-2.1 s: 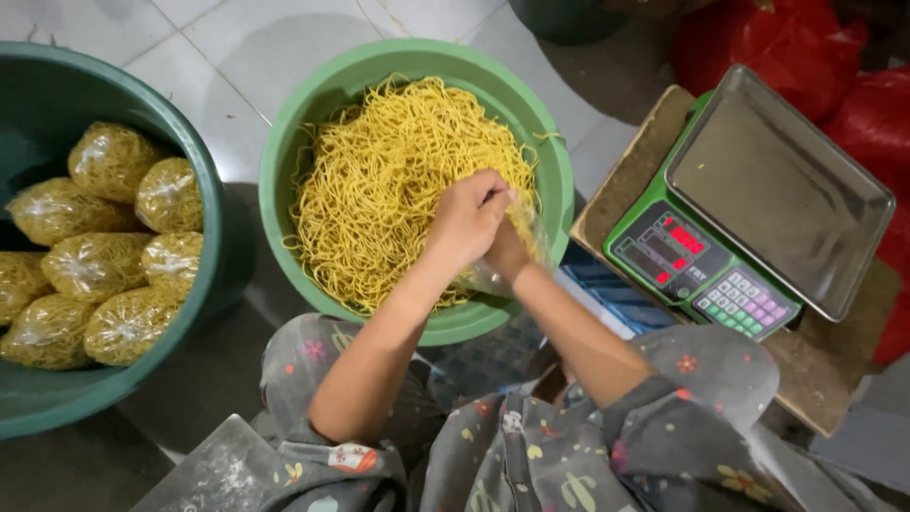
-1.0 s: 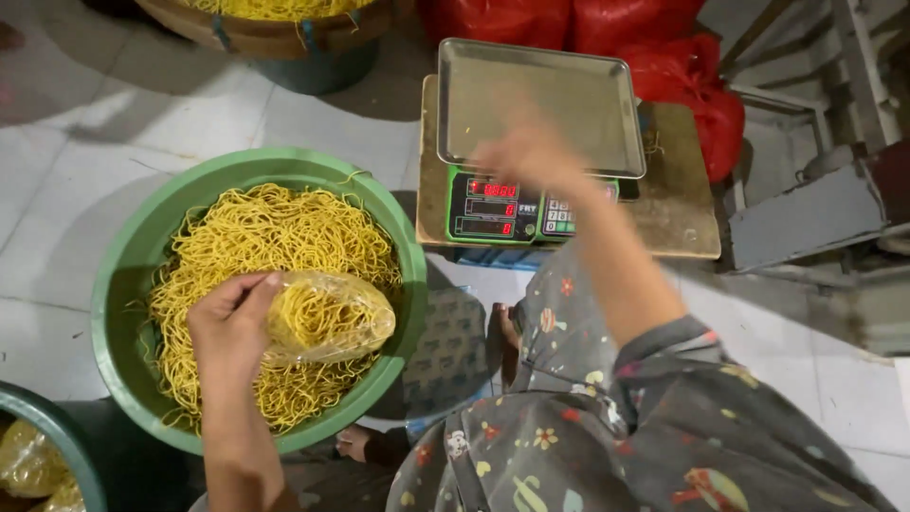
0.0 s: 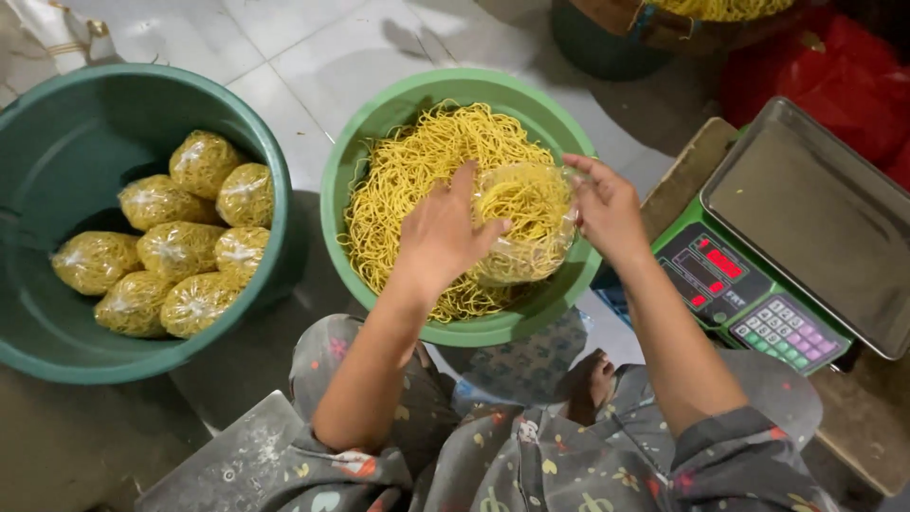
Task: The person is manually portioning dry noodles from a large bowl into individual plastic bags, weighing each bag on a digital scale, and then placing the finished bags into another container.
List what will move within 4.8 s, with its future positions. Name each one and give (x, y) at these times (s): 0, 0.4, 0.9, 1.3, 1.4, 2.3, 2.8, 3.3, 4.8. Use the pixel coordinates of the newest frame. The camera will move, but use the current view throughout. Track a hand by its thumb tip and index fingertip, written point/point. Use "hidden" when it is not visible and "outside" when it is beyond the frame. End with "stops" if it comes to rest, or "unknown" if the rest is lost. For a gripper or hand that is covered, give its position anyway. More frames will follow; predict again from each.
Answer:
clear plastic bag of yellow noodles: (522, 223) (506, 223) (515, 249) (516, 273) (521, 271) (423, 272) (412, 287) (454, 288) (473, 296)
left hand: (502, 217)/(481, 173) (464, 184)/(464, 132) (508, 198)/(520, 150) (512, 231)/(533, 236) (509, 235)/(530, 240) (453, 302)/(450, 300) (460, 302)/(457, 307) (433, 313)/(411, 311) (483, 311)/(478, 281)
right hand: (579, 185)/(565, 158) (588, 199)/(585, 153) (523, 274)/(527, 280) (501, 279)/(497, 278) (511, 272)/(501, 276) (449, 319)/(463, 310) (411, 322)/(423, 320) (491, 289)/(503, 283) (498, 340)/(480, 330)

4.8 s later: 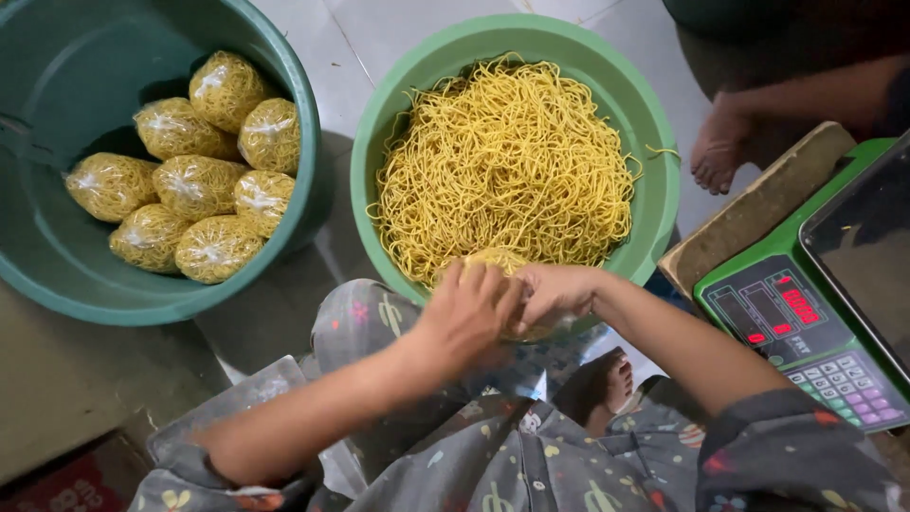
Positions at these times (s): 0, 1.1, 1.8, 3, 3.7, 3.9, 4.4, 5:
clear plastic bag of yellow noodles: (505, 287) (496, 286) (506, 293) (508, 276) (529, 273) (523, 278) (528, 274) (545, 284)
left hand: (515, 308)/(514, 275) (507, 304)/(506, 284) (512, 302)/(502, 304) (510, 268)/(497, 248) (534, 258)/(519, 248) (550, 258)/(542, 265) (567, 266)/(565, 271) (550, 273)/(560, 228)
right hand: (524, 337)/(507, 322) (522, 315)/(517, 312) (520, 307)/(520, 300) (520, 250)/(515, 252) (544, 245)/(539, 238) (554, 239)/(545, 241) (567, 223)/(551, 235) (570, 264)/(562, 268)

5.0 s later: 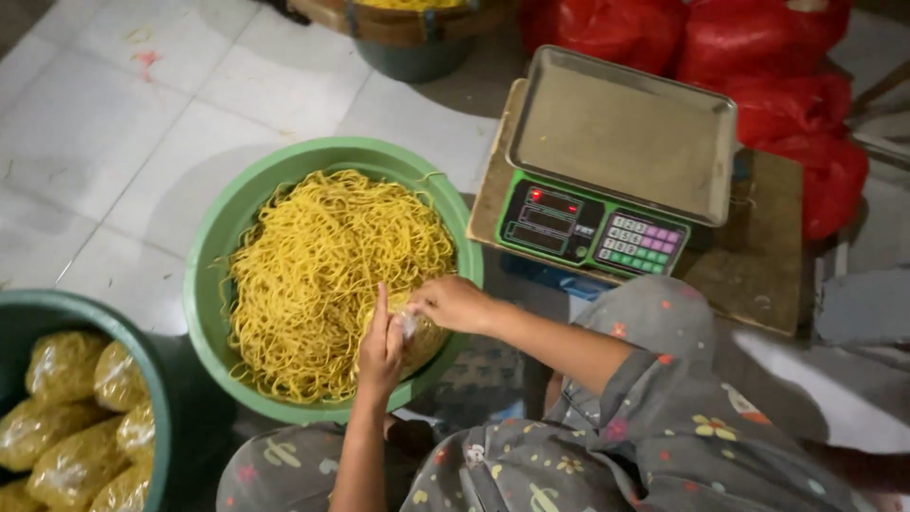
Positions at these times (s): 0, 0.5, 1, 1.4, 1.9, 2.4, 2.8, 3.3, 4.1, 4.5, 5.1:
clear plastic bag of yellow noodles: (405, 334) (395, 338) (390, 336) (378, 348) (372, 349) (370, 353) (366, 355) (377, 360) (384, 357) (365, 379) outside
left hand: (399, 324)/(383, 286) (409, 351)/(408, 342) (396, 322)/(396, 315) (389, 340)/(383, 339) (381, 345)/(375, 344) (365, 336)/(363, 347) (363, 337)/(357, 349) (377, 342)/(365, 346) (380, 342)/(369, 353) (345, 377)/(339, 392) outside
right hand: (416, 306)/(415, 311) (394, 350)/(388, 345) (398, 323)/(398, 319) (393, 327)/(393, 326) (378, 320)/(378, 334) (369, 327)/(361, 314) (387, 345)/(369, 340) (391, 362)/(384, 350) (401, 360)/(425, 378) (385, 368)/(423, 383) outside

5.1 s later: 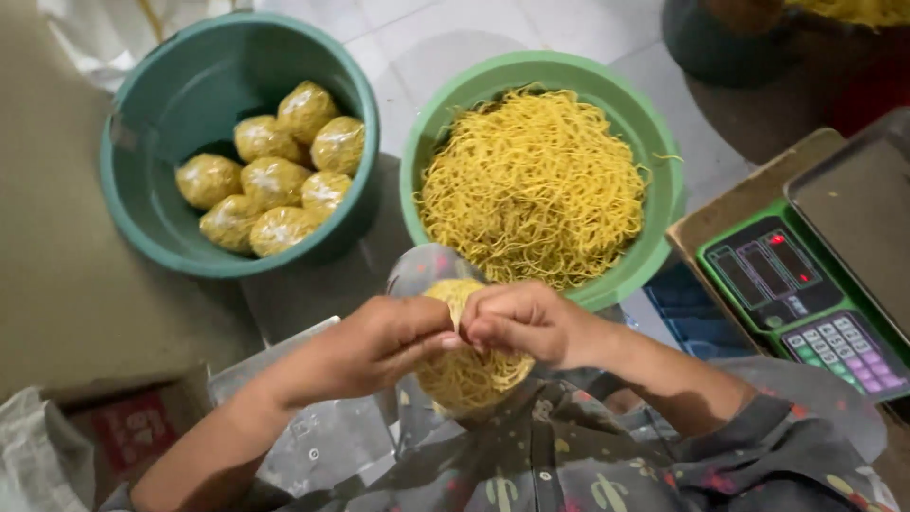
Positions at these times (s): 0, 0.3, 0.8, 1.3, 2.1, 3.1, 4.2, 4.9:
clear plastic bag of yellow noodles: (469, 353) (494, 388) (543, 322) (542, 305) (547, 328) (548, 319) (554, 318) (536, 314)
left hand: (452, 344)/(443, 355) (475, 389)/(458, 394) (543, 315)/(526, 332) (533, 312)/(521, 301) (561, 333)/(566, 332) (565, 321)/(561, 313) (572, 332)/(570, 324) (549, 307)/(551, 303)
right hand: (475, 328)/(501, 359) (529, 391)/(534, 407) (575, 308)/(585, 345) (587, 296)/(583, 333) (603, 317)/(584, 331) (566, 312)/(572, 317) (581, 314)/(576, 315) (566, 308)/(560, 298)

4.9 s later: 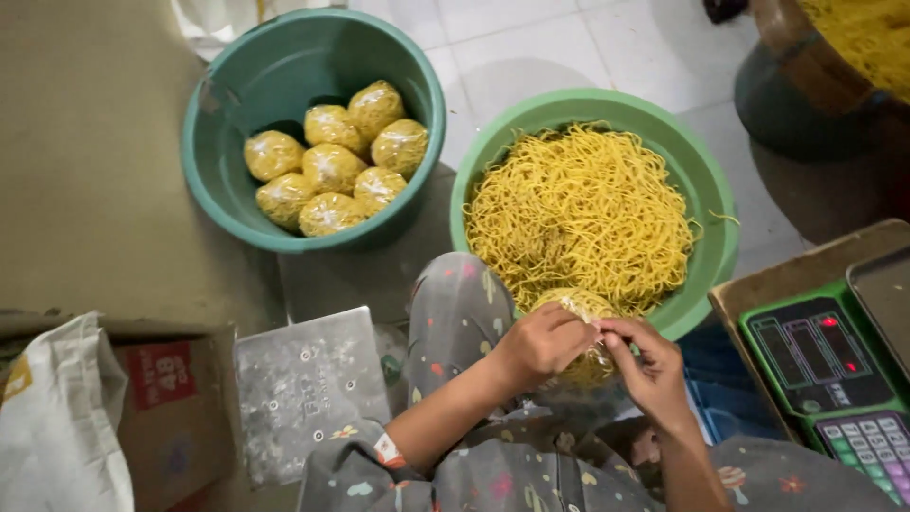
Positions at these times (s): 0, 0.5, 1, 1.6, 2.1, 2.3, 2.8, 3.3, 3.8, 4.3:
left hand: (596, 334)/(598, 331) (613, 326)/(607, 323) (606, 321)/(596, 318) (597, 320)/(585, 320) (597, 321)/(582, 331) (597, 324)/(582, 333) (596, 328)/(582, 335) (589, 343)/(575, 339) (594, 335)/(581, 328) (589, 336)/(575, 329)
right hand: (606, 338)/(602, 327) (607, 329)/(601, 314) (593, 349)/(594, 338) (577, 336)/(593, 324) (586, 335)/(610, 332) (587, 336)/(612, 338) (590, 340)/(612, 344) (596, 362)/(610, 363) (604, 342)/(617, 346) (599, 346)/(615, 347)

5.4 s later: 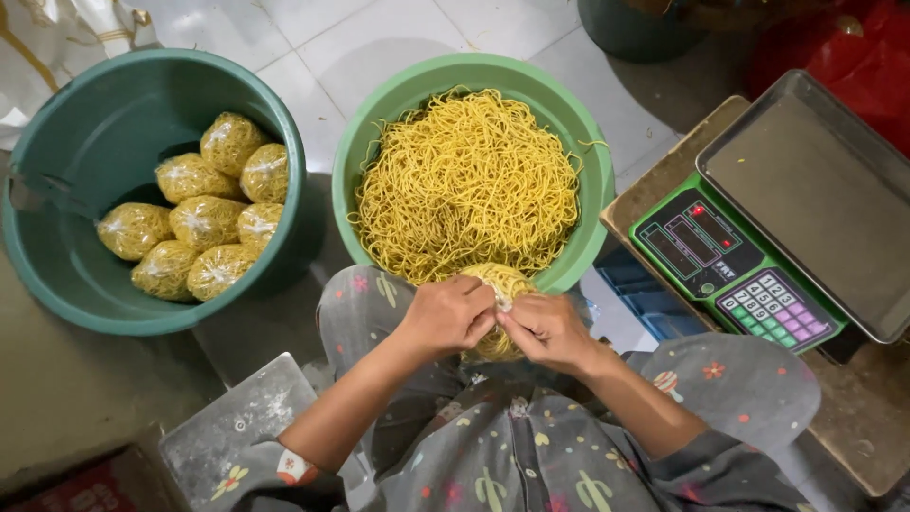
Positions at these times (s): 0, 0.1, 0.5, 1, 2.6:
clear plastic bag of yellow noodles: (496, 311) (496, 313) (497, 317) (490, 293) (221, 209)
left hand: (491, 308)/(481, 309) (490, 309)/(482, 309) (491, 339)/(474, 297) (503, 335)/(450, 252) (218, 250)/(206, 192)
right hand: (502, 314)/(526, 335) (502, 315)/(527, 337) (538, 288)/(531, 284) (536, 261)/(511, 257) outside

